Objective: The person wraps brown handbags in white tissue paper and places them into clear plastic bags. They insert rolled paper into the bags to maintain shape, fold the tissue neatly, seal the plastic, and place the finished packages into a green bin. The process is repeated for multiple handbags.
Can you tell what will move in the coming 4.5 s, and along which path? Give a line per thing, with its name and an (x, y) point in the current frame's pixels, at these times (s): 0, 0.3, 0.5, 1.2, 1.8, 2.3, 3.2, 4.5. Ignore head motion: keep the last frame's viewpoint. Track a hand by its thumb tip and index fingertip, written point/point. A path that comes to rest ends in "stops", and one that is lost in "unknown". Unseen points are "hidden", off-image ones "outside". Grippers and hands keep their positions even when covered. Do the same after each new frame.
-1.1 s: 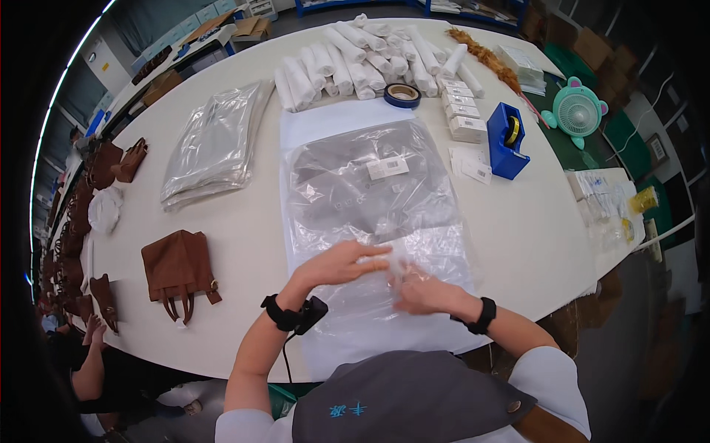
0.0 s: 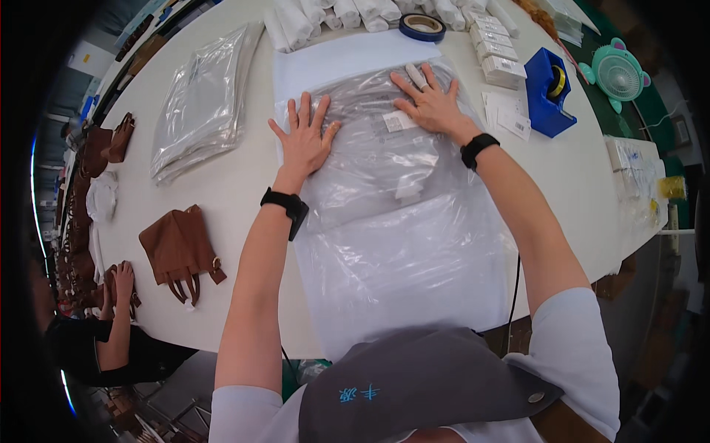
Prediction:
wrapped handbag in clear plastic bag: (388, 166) (388, 164) (387, 167) (393, 168) (389, 161) (397, 174) (397, 175) (353, 208)
left hand: (336, 125)/(326, 97) (348, 163)/(340, 133) (349, 178)/(342, 147) (312, 224)/(305, 220) (322, 235)/(321, 237) (297, 265)/(296, 236) (297, 219)/(302, 232) (270, 271)/(257, 249)
right hand: (397, 103)/(395, 76) (403, 150)/(396, 118) (398, 170)/(388, 138) (413, 271)/(405, 259) (599, 313)/(610, 319) (557, 248)/(557, 239) (506, 178)/(501, 197) (434, 236)/(421, 233)

